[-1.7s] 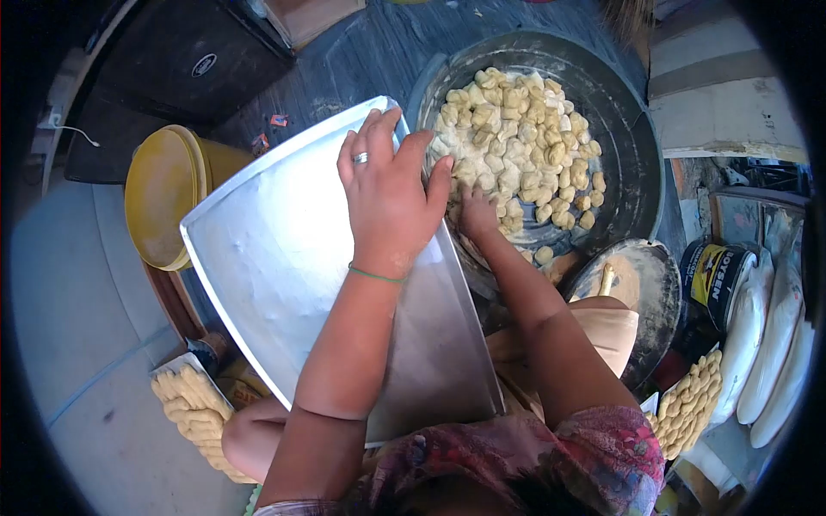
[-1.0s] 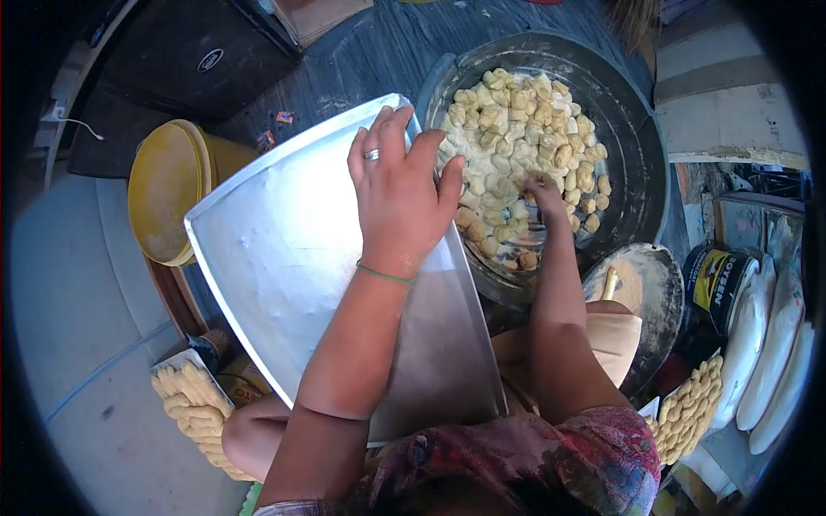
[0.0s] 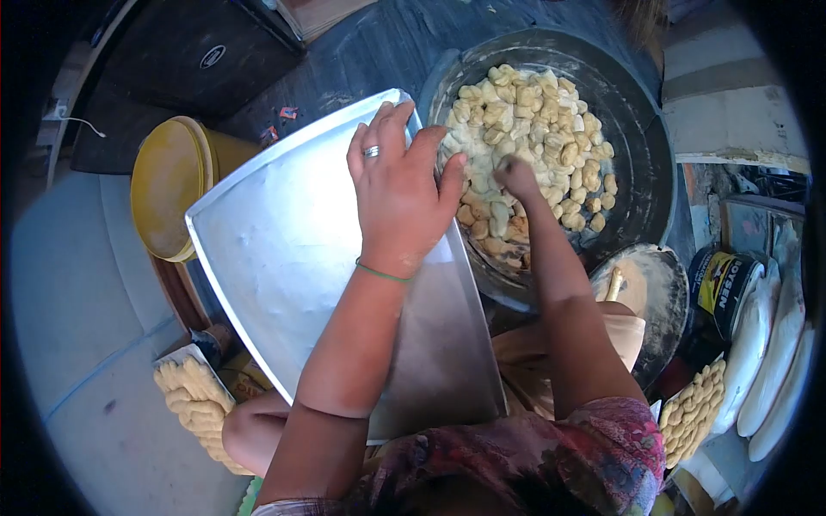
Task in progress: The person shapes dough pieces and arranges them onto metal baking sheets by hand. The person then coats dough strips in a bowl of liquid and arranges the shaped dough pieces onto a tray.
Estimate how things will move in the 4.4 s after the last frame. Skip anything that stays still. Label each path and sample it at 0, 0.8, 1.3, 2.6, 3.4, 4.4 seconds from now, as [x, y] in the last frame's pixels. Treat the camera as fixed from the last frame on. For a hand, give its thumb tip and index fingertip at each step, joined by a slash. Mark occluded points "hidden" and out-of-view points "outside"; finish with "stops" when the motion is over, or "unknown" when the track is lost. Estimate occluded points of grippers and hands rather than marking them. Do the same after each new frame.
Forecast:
metal baking tray: [352, 272] [350, 271] [351, 270] hidden [353, 275] [343, 303]
right hand: [494, 175]/[501, 168] [485, 184]/[490, 164] [469, 201]/[477, 183] [550, 187]/[554, 184] [475, 219]/[477, 189] [519, 225]/[533, 208]

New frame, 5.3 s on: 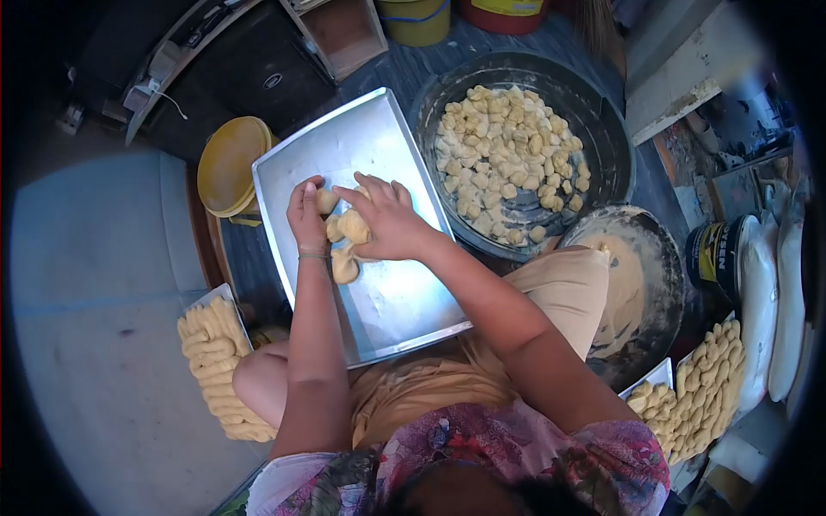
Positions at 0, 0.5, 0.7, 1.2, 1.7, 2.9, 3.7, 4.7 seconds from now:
dough piece: hidden hidden hidden hidden hidden [310, 265] [274, 174] [276, 171]
dough piece: hidden hidden hidden hidden hidden [347, 222] [305, 154] [306, 151]
dough piece: [325, 201] [327, 138] stops
left hand: [310, 184]/[319, 179] [314, 186]/[319, 181] [317, 188]/[322, 183] [322, 187]/[323, 180] [322, 187]/[324, 181] [317, 273]/[304, 258] [282, 178]/[276, 162] [306, 163]/[299, 144]
right hand: [356, 249]/[340, 188] [363, 265]/[348, 254] [433, 117]/[431, 107] [466, 205]/[469, 180] [486, 175]/[497, 164] [358, 255]/[355, 227] [301, 161]/[299, 144] [363, 180]/[357, 170]

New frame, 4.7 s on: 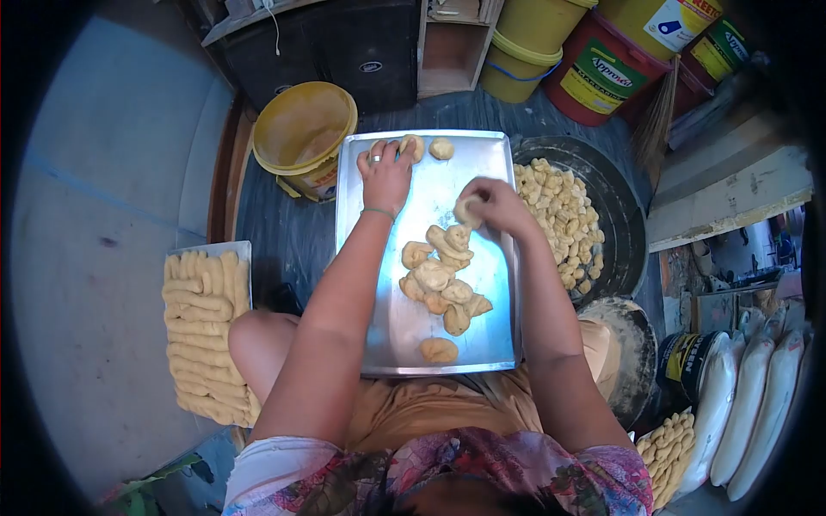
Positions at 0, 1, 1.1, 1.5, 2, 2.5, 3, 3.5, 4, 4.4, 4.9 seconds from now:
dough piece: [469, 210] [475, 151] stops
elongated dough piece: [447, 244] [447, 244] [439, 242] [374, 193] [382, 184] [381, 185] [378, 198] stops
dough piece: [458, 236] [458, 236] [447, 233] [408, 202] [410, 196] stops
dough piece: hidden hidden hidden hidden [430, 211] [441, 185] stops
dough piece: hidden hidden hidden hidden hidden hidden [472, 206] [478, 184] stops
dough piece: hidden hidden hidden hidden hidden hidden hidden hidden [409, 302] [411, 281] [446, 234]
left hand: [409, 163]/[412, 142] [430, 215]/[425, 216] [441, 249]/[431, 240] [377, 202]/[362, 213] [386, 202]/[376, 186] [412, 200]/[408, 185] [434, 215]/[442, 189] [428, 252]/[431, 240] [376, 254]/[363, 243] [383, 254]/[370, 246] [409, 257]/[409, 246]
right hand: [467, 205]/[461, 192] [459, 193]/[461, 175] [448, 230]/[442, 215] [422, 192]/[416, 182] [428, 206]/[437, 187] [443, 208]/[447, 182] [476, 207]/[476, 191] [467, 234]/[468, 207] [408, 263]/[408, 242] [414, 298]/[411, 277] [446, 304]/[443, 284]

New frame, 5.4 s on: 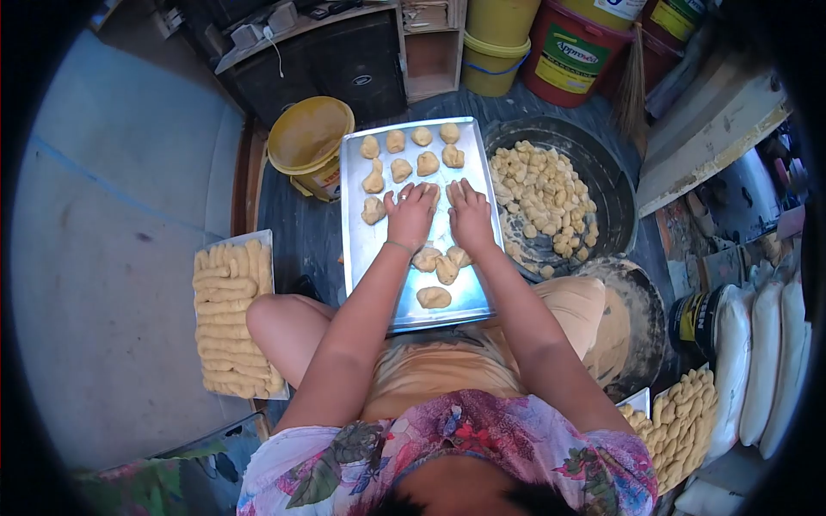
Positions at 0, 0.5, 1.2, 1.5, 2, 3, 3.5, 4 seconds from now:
dough piece: [426, 259] [428, 259] [384, 247] hidden hidden hidden [378, 249] [378, 249]
dough piece: [447, 270] [447, 270] [414, 243] [417, 243] [420, 238] [415, 239] hidden hidden
dough piece: [460, 257] [460, 257] [450, 245] [446, 240] [440, 231] stops
dough piece: [434, 297] [434, 297] [434, 297] [434, 297] [434, 297] [453, 270] [464, 226] [462, 226]
left hand: [432, 212]/[434, 188] [436, 266]/[431, 249] [390, 255]/[380, 235] [402, 241]/[398, 222] [418, 236]/[418, 218] [417, 248]/[415, 242] [444, 242]/[439, 225] [424, 210]/[422, 197]
right hand: [451, 213]/[453, 183] [448, 194]/[455, 182] [409, 240]/[417, 230] [447, 263]/[448, 237] [437, 237]/[442, 223] [451, 278]/[452, 261] [468, 232]/[467, 212] [465, 233]/[464, 214]

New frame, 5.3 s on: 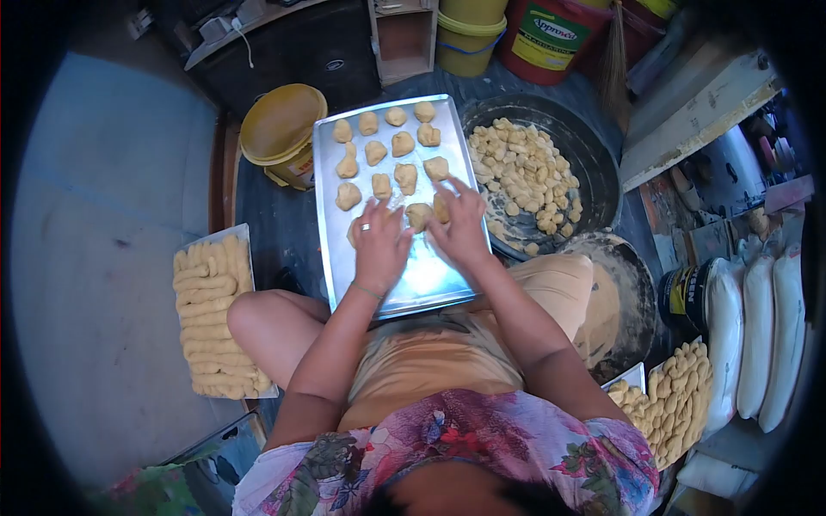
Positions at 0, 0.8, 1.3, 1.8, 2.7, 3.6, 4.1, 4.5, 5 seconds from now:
metal baking tray: [398, 204] [401, 186] [401, 183] [399, 197] [397, 206] stops
dough piece: hidden hidden hidden hidden [420, 283] [462, 248] hidden hidden hidden
left hand: [411, 233]/[401, 209] [494, 243]/[493, 218] [496, 239]/[493, 219] [493, 241]/[492, 219] [368, 275]/[355, 258] [397, 275]/[395, 260] [399, 275]/[393, 256] [367, 246]/[355, 225] [360, 235]/[344, 219]
right hand: [429, 219]/[436, 184] [507, 209]/[515, 180] [513, 185]/[526, 176] [505, 171]/[506, 160] [419, 277]/[420, 251] [465, 239]/[463, 232] [425, 272]/[425, 256] [424, 274]/[429, 259] [422, 273]/[418, 256]

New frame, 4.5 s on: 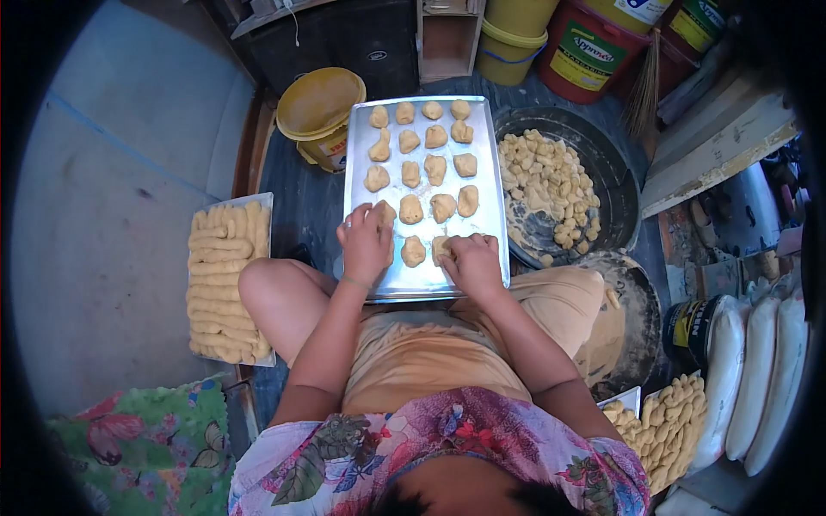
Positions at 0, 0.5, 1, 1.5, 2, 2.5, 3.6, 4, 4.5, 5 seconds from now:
left hand: [390, 226]/[381, 205] [384, 215]/[371, 198] [411, 222]/[413, 209] [416, 256]/[412, 246] [417, 263]/[415, 245] [385, 264]/[382, 244] [416, 266]/[416, 242] [424, 223]/[402, 190] [346, 205]/[327, 195] [345, 196]/[353, 198]
right hand: [441, 261]/[447, 248] [440, 259]/[438, 242] [445, 223]/[434, 199] [456, 222]/[454, 207] [443, 265]/[435, 259] [469, 264]/[467, 243] [431, 264]/[435, 229] [430, 221]/[439, 188] [478, 194]/[500, 168] [476, 193]/[503, 174]

